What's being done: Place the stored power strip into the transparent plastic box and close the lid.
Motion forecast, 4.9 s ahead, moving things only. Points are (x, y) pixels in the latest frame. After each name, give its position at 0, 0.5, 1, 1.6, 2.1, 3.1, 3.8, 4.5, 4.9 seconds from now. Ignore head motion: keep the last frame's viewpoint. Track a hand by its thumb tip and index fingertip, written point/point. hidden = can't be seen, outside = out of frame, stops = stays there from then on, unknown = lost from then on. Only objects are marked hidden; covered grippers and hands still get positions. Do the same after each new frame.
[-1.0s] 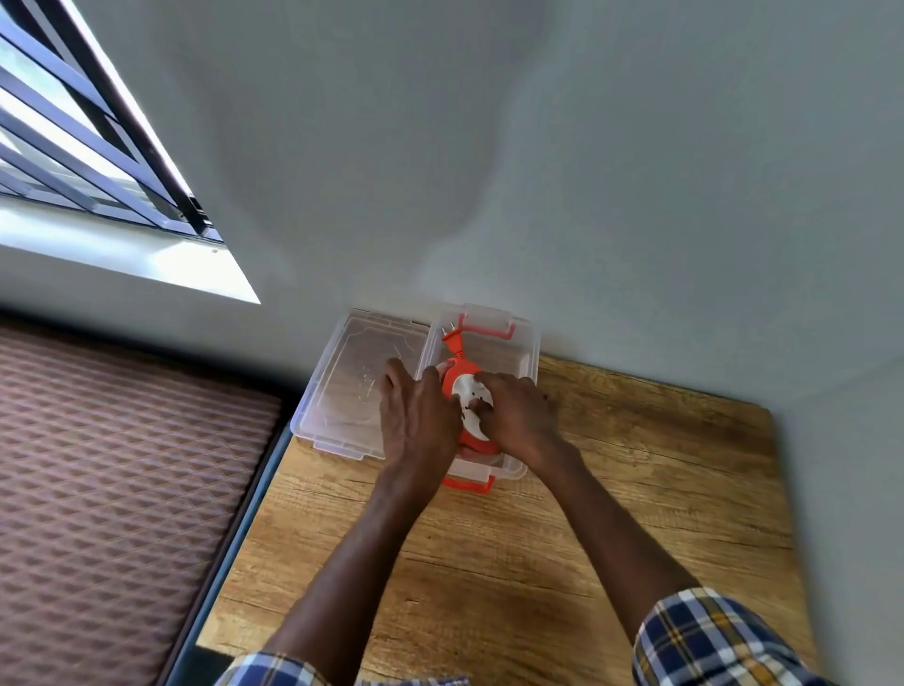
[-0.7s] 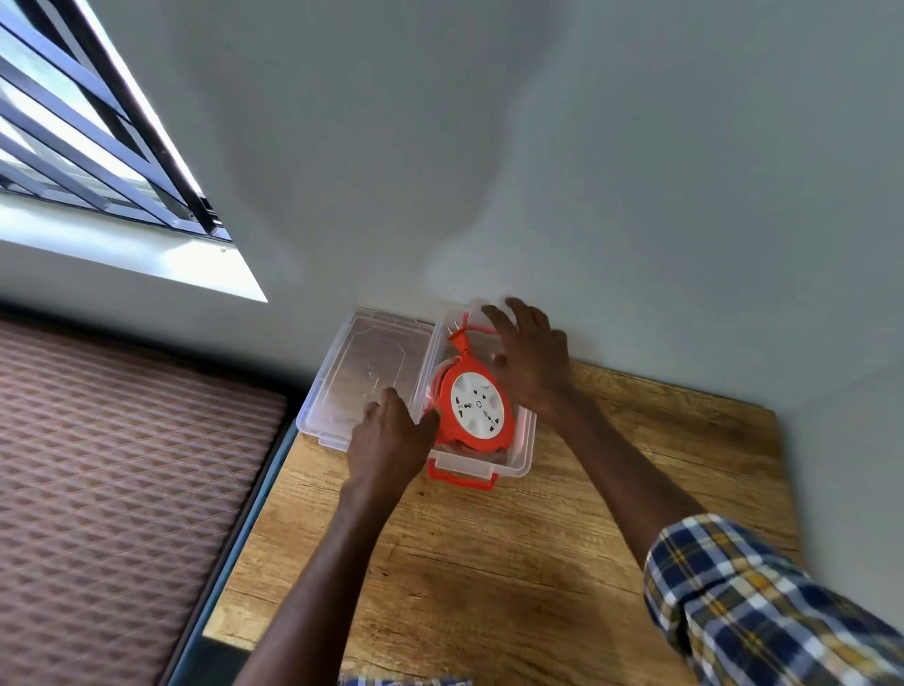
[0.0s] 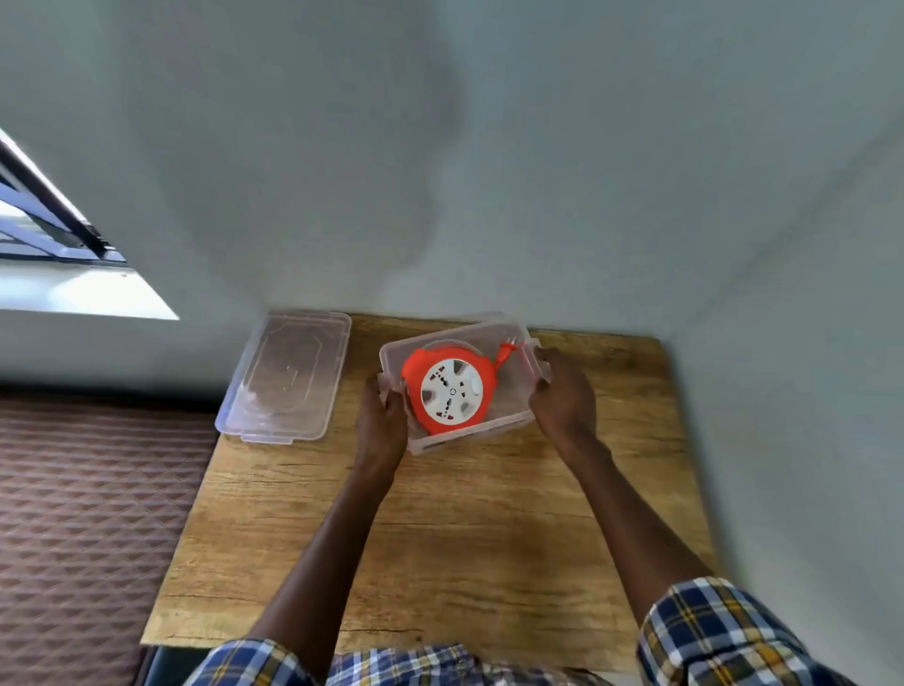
red and white round power strip reel: (451, 388) (472, 411) stops
transparent plastic box with red latches: (460, 385) (487, 413) stops
transparent plastic lid: (287, 376) (287, 376) (287, 376) (286, 373) (377, 349) (486, 406) (481, 406) (488, 408) (491, 406)
left hand: (400, 383)/(397, 372) (418, 385)/(423, 380) (273, 396)/(253, 382) (227, 400)/(226, 403) (300, 400)/(315, 373) (398, 405)/(405, 407) (510, 416)/(508, 370) (563, 429)/(571, 384) (567, 421)/(580, 374)
right hand: (534, 382)/(539, 352) (552, 434)/(569, 403) (406, 359)/(397, 343) (298, 358)/(315, 361) (435, 314)/(434, 317) (561, 409)/(576, 400) (525, 393)/(544, 356) (580, 426)/(568, 431) (572, 429)/(578, 413)

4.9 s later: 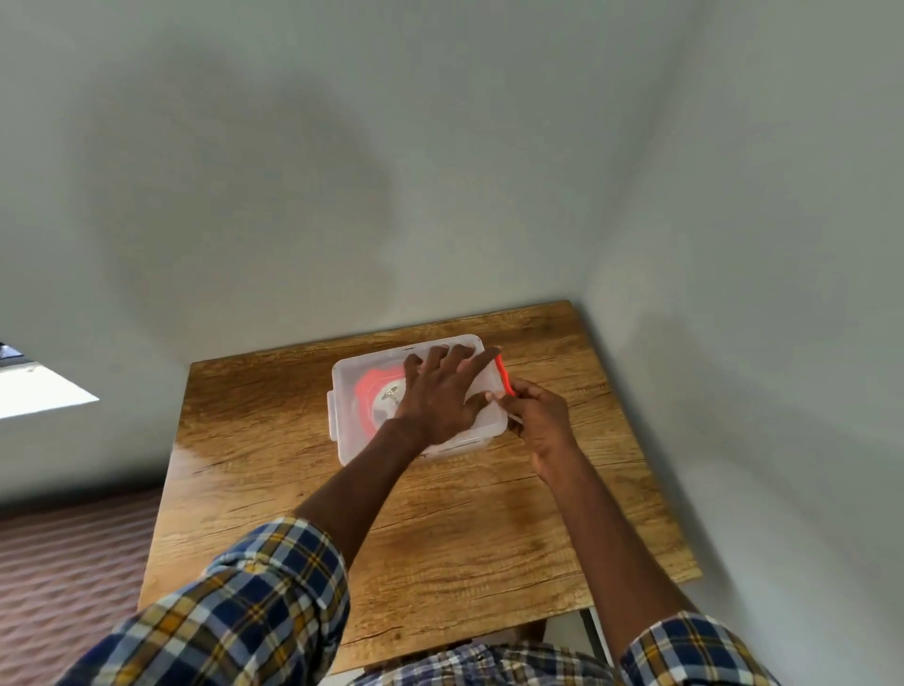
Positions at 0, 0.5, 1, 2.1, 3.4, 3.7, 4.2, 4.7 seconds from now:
red and white round power strip reel: (384, 402) (384, 402) (384, 402) (384, 402) (357, 414) (261, 424) (220, 406) (214, 407)
transparent plastic box with red latches: (418, 406) (420, 410) (414, 406) (425, 408) (373, 400) (276, 416) (232, 398) (222, 399)
transparent plastic lid: (418, 397) (418, 399) (414, 396) (420, 399) (370, 393) (270, 407) (225, 390) (219, 391)
left hand: (490, 392)/(492, 347) (475, 370)/(501, 349) (447, 353)/(464, 331) (342, 423)/(328, 435) (345, 390)/(311, 376) (230, 413)/(204, 402) (173, 393)/(158, 380) (167, 389)/(145, 385)
right hand: (493, 398)/(498, 382) (484, 410)/(503, 406) (485, 405)/(506, 383) (312, 403)/(312, 399) (375, 398)/(408, 353) (270, 409)/(293, 352) (233, 389)/(255, 334) (236, 380)/(244, 332)

